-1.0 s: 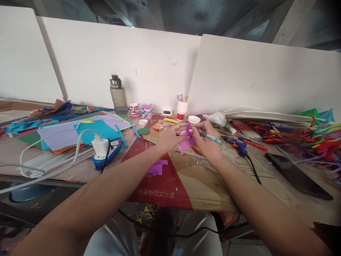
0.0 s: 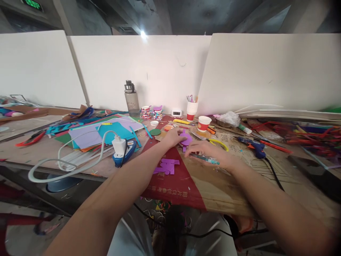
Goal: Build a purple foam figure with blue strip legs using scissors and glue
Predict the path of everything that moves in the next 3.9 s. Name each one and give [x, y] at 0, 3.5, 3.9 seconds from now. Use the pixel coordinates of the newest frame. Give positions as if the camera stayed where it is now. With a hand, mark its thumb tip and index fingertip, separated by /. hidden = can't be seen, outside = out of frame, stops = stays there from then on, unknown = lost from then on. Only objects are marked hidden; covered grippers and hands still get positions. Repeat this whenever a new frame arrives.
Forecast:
teal pen: [206, 159] hidden [190, 175]
left hand: [187, 139]/[186, 135] [200, 129]/[188, 141] [201, 133]/[192, 142]

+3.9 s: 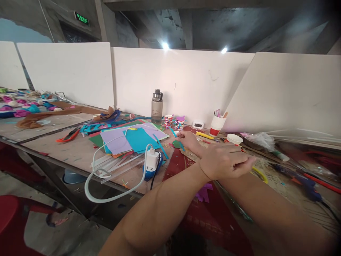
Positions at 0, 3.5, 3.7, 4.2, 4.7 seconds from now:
blue foam strip: [161, 146] hidden hidden [218, 147] [213, 143]
blue foam strip: [175, 135] hidden hidden [179, 144] [179, 144]
left hand: [254, 160]/[237, 167] [208, 125]/[215, 122] [208, 125]/[213, 121] [212, 125]/[213, 137] [222, 131]/[217, 135]

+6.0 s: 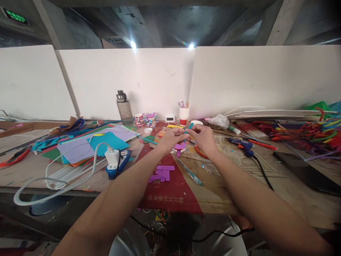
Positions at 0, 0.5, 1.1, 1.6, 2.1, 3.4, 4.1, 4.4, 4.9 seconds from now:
blue foam strip: [188, 130] [186, 131] [189, 133] [189, 134] [191, 132] [179, 129] [174, 133] [174, 132] [175, 129]
left hand: [191, 135]/[189, 136] [190, 133]/[188, 139] [193, 138]/[190, 141] [192, 138]/[190, 145] [193, 140]/[189, 146] [174, 125]/[172, 126] [171, 122]/[169, 124] [168, 121]/[171, 125] [179, 127]/[178, 129]
right hand: [187, 129]/[189, 134] [185, 128]/[187, 129] [188, 125]/[193, 133] [191, 124]/[194, 131] [193, 123]/[195, 131] [183, 133]/[186, 136] [178, 142]/[180, 145] [177, 141]/[181, 145] [178, 140]/[183, 143]

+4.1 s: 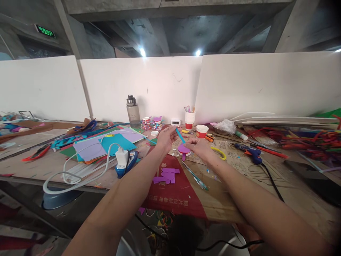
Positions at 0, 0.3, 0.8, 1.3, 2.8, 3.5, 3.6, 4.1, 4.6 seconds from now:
left hand: [177, 125]/[176, 127] [175, 125]/[177, 128] [185, 130]/[185, 133] [181, 126]/[182, 129] [181, 128]/[181, 130] [178, 126]/[180, 128] stops

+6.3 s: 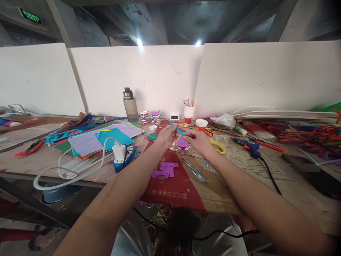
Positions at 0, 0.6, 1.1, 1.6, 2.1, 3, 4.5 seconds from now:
red and yellow scissors: [212, 145] [212, 145] [212, 145] [212, 145] [212, 145] [212, 145] [202, 124]
left hand: [178, 123]/[179, 124] [179, 123]/[179, 124] [178, 122]/[179, 124] [179, 121]/[179, 123] [186, 124]/[184, 128] [180, 122]/[181, 124] [176, 125]/[176, 127]
right hand: [183, 137]/[182, 139] [184, 136]/[187, 141] [187, 135]/[186, 139] [188, 131]/[187, 136] [184, 139]/[186, 143] [183, 137]/[184, 141] [197, 132]/[193, 124]

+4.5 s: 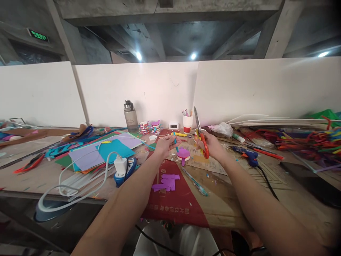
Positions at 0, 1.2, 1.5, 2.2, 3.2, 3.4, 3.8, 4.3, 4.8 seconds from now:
blue foam strip: [174, 137] [173, 135] [173, 135] [173, 137] [173, 138] [175, 138] [180, 143] [183, 146] [184, 142]
red and yellow scissors: [201, 135] [196, 151] [196, 151] [196, 156] [201, 152] [203, 158] [207, 162] stops
left hand: [176, 136]/[177, 138] [173, 132]/[175, 134] [173, 132]/[175, 133] [174, 136]/[175, 139] [176, 133]/[175, 137] [175, 133]/[177, 136] [178, 132]/[180, 135] [185, 136]/[181, 140] [187, 135]/[185, 141]
right hand: [197, 142]/[193, 134] [193, 150]/[195, 155] [193, 150]/[196, 156] [190, 150]/[194, 155] [195, 146]/[197, 150] [204, 152]/[203, 150] [199, 144]/[196, 142] [189, 149]/[181, 145] [184, 148]/[184, 149]

